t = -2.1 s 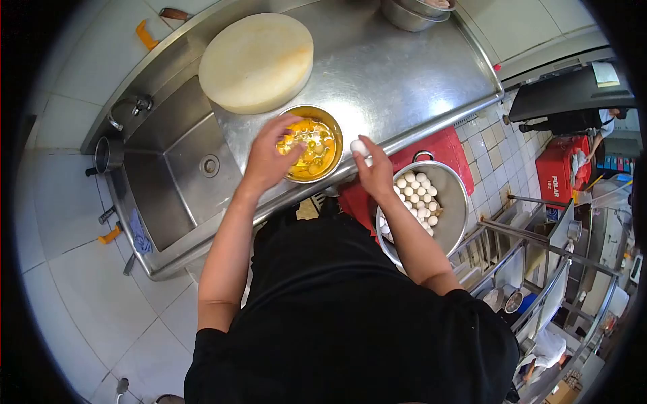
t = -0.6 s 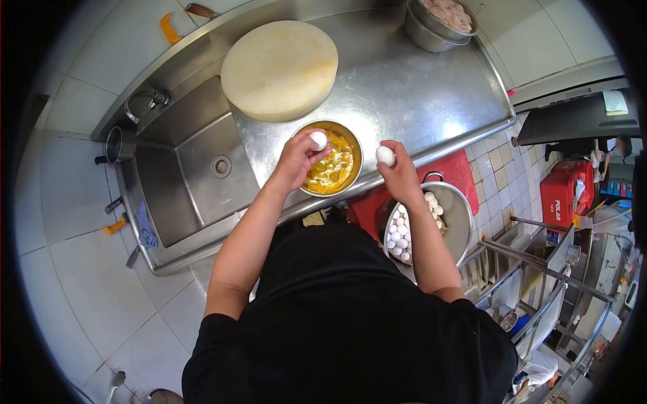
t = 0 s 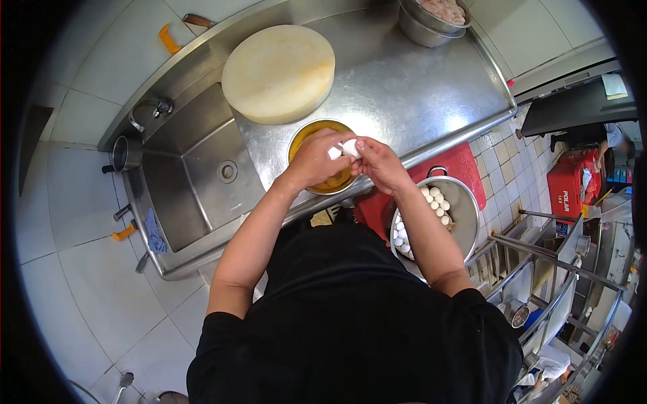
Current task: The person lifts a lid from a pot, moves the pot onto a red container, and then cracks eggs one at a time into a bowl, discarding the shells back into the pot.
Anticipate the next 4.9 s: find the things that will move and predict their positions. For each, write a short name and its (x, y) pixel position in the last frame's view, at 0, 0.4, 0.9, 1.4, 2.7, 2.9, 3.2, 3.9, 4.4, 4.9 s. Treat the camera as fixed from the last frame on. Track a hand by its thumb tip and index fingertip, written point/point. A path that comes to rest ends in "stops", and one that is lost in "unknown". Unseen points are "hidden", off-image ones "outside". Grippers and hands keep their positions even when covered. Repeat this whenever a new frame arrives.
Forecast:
white egg: (335, 153) (320, 156) (309, 158) hidden hidden hidden hidden hidden hidden hidden
white egg: (351, 148) (340, 152) (326, 154) hidden hidden hidden hidden hidden hidden hidden
white egg: hidden hidden hidden hidden (405, 185) (384, 168) (364, 152) (331, 149) (296, 153) (330, 152)
white egg: hidden hidden hidden hidden (415, 197) (398, 189) (370, 176) (345, 157) (392, 162) (372, 150)
left hand: (352, 159)/(353, 135) (328, 162)/(337, 144) (332, 166)/(328, 142) (215, 293)/(207, 281) (231, 183)/(222, 165) (309, 147)/(304, 125) (360, 161)/(364, 138) (331, 158)/(333, 138) (295, 139)/(302, 139) (350, 158)/(352, 138)
right hand: (359, 142)/(346, 145) (340, 154)/(335, 144) (338, 147)/(331, 138) (417, 231)/(424, 229) (401, 193)/(408, 176) (381, 176)/(390, 163) (372, 147)/(358, 150) (330, 151)/(332, 138) (385, 168)/(394, 153) (375, 147)/(371, 144)

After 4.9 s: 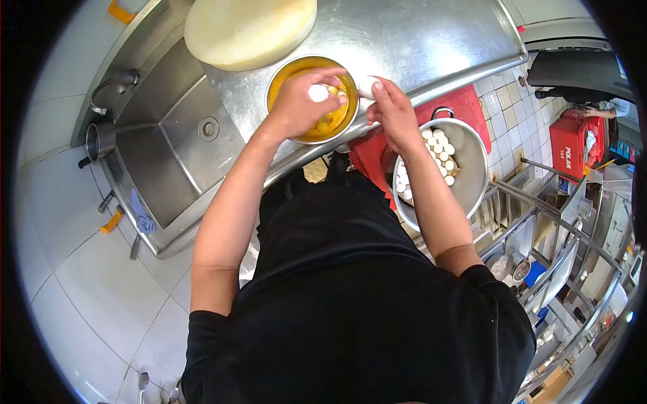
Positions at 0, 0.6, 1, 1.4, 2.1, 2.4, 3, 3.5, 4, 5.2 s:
white egg: (317, 93) (294, 95) (291, 93) (289, 92) (170, 219) (189, 277) hidden hidden hidden hidden
white egg: (369, 88) (317, 89) (313, 85) (306, 77) (161, 202) (181, 267) hidden hidden hidden hidden
left hand: (343, 98)/(344, 75) (313, 99)/(317, 76) (302, 95)/(318, 71) (316, 87)/(310, 66) (156, 210)/(159, 191) (177, 267)/(179, 262) (193, 263)/(184, 273) (181, 260)/(167, 264) (163, 234)/(144, 233) (164, 165)/(145, 154)
right hand: (373, 85)/(368, 82) (322, 89)/(315, 85) (327, 94)/(319, 73) (339, 85)/(337, 72) (363, 141)/(364, 150) (384, 126)/(370, 139) (316, 160)/(318, 148) (442, 161)/(449, 160) (416, 177)/(426, 170) (405, 118)/(402, 110)

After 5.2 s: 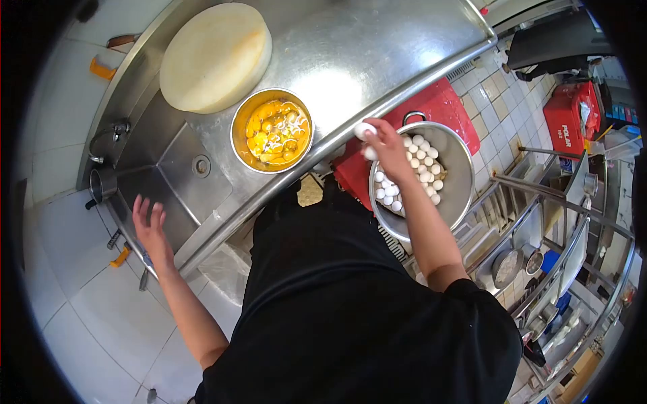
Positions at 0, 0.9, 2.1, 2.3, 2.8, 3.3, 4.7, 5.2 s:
white egg: (365, 131) (277, 127) (274, 122) (242, 124) (265, 132) (266, 133) hidden hidden
white egg: (371, 153) (293, 150) (304, 140) (345, 113) (328, 113) (282, 125) hidden hidden
left hand: (154, 206)/(138, 197) (278, 139)/(279, 117) (279, 134)/(272, 111) (248, 127)/(245, 116) (287, 138)/(280, 123) (281, 137)/(280, 118) (210, 294)/(208, 292) (163, 216)/(150, 208)
right hand: (366, 131)/(363, 124) (286, 117)/(276, 122) (287, 119)/(284, 117) (341, 113)/(337, 104) (327, 114)/(328, 106) (284, 125)/(276, 122) (384, 182)/(395, 172) (382, 146)/(382, 128)

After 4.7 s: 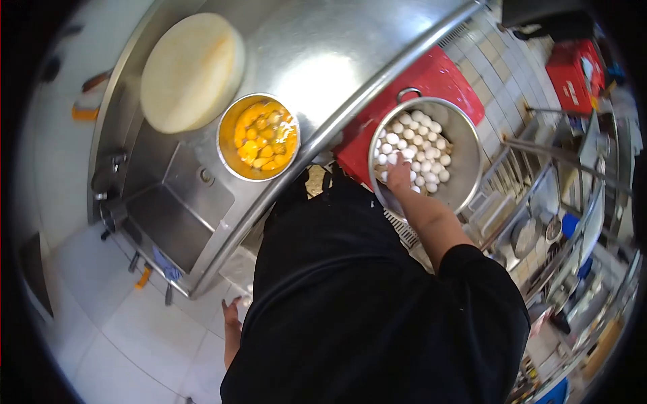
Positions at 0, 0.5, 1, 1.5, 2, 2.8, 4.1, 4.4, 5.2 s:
white egg: hidden (374, 122) (315, 111) (260, 136) (254, 130) (243, 137) (226, 150) (199, 254) hidden
white egg: hidden (390, 134) (342, 141) (285, 153) (300, 135) (322, 110) (238, 135) (199, 241) hidden
left hand: (233, 297)/(232, 295) (171, 239)/(158, 233) (270, 135)/(259, 108) (257, 147)/(257, 125) (255, 141)/(248, 119) (255, 129)/(254, 125) (249, 144)/(240, 126) (197, 246)/(193, 232) (197, 288)/(184, 285)
right hand: (388, 164)/(399, 152) (375, 132)/(372, 113) (310, 115)/(315, 94) (260, 135)/(255, 134) (259, 137)/(253, 110) (317, 117)/(325, 100) (305, 112)/(305, 98) (427, 144)/(435, 143) (429, 156)/(429, 154)

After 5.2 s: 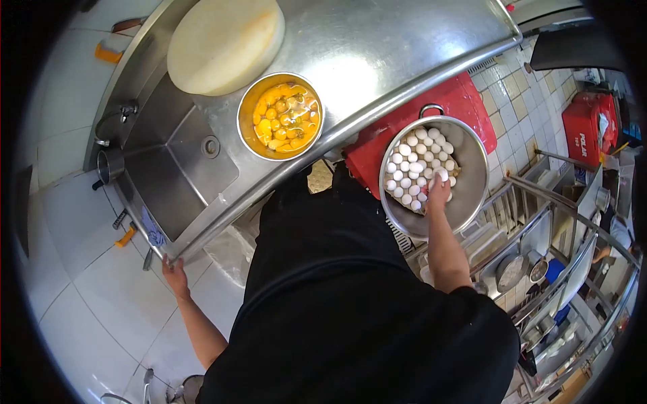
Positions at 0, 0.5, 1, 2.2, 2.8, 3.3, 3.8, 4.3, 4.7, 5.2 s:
white egg: (442, 175) (354, 115) (305, 107) (258, 103) (271, 110) (275, 111) (190, 226) hidden hidden hidden
white egg: hidden (367, 130) (324, 128) (349, 110) (289, 103) (291, 92) (192, 216) hidden hidden hidden
white egg: hidden hidden hidden hidden hidden hidden hidden hidden (444, 146) (354, 110)
left hand: (179, 258)/(166, 253) (212, 126)/(193, 105) (299, 122)/(303, 94) (250, 100)/(262, 92) (287, 116)/(290, 93) (287, 114)/(285, 86) (198, 224)/(194, 212) (202, 279)/(188, 272) (170, 256)/(158, 250) (226, 126)/(210, 101)
right hand: (437, 174)/(437, 172) (357, 122)/(351, 100) (315, 98)/(303, 97) (347, 115)/(352, 92) (297, 99)/(287, 102) (296, 89)/(291, 85) (453, 153)/(459, 154) (434, 165)/(445, 173) (442, 143)/(440, 141) (353, 117)/(357, 96)

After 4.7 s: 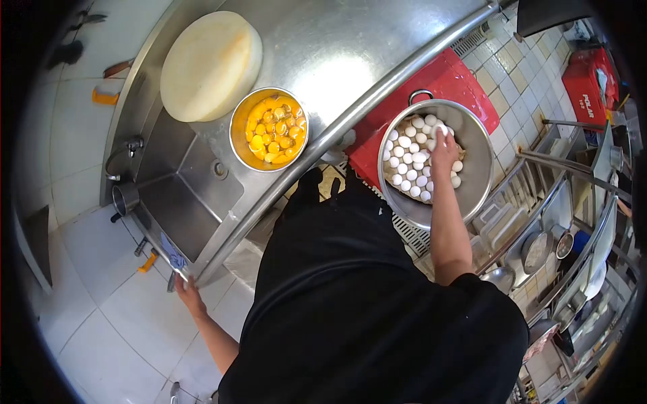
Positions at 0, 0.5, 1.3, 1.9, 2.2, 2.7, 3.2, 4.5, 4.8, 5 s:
white egg: (441, 130) (337, 111) (272, 123) (237, 116) (250, 130) (258, 129) (255, 129) hidden hidden hidden
white egg: hidden (348, 122) (289, 124) (336, 91) (343, 105) (278, 119) (266, 118) hidden hidden hidden
left hand: (189, 275)/(178, 271) (215, 148)/(198, 127) (259, 137)/(263, 114) (228, 117)/(237, 106) (249, 117)/(248, 114) (277, 133)/(275, 110) (264, 129)/(265, 108) (224, 290)/(223, 281) (222, 292)/(214, 291) (213, 286)/(199, 285)
right hand: (437, 128)/(436, 126) (336, 118)/(336, 97) (268, 134)/(268, 119) (328, 97)/(329, 84) (340, 106)/(343, 92) (286, 104)/(278, 114) (271, 119)/(268, 109) (443, 183)/(452, 175) (418, 165)/(423, 155) (412, 162)/(414, 151)

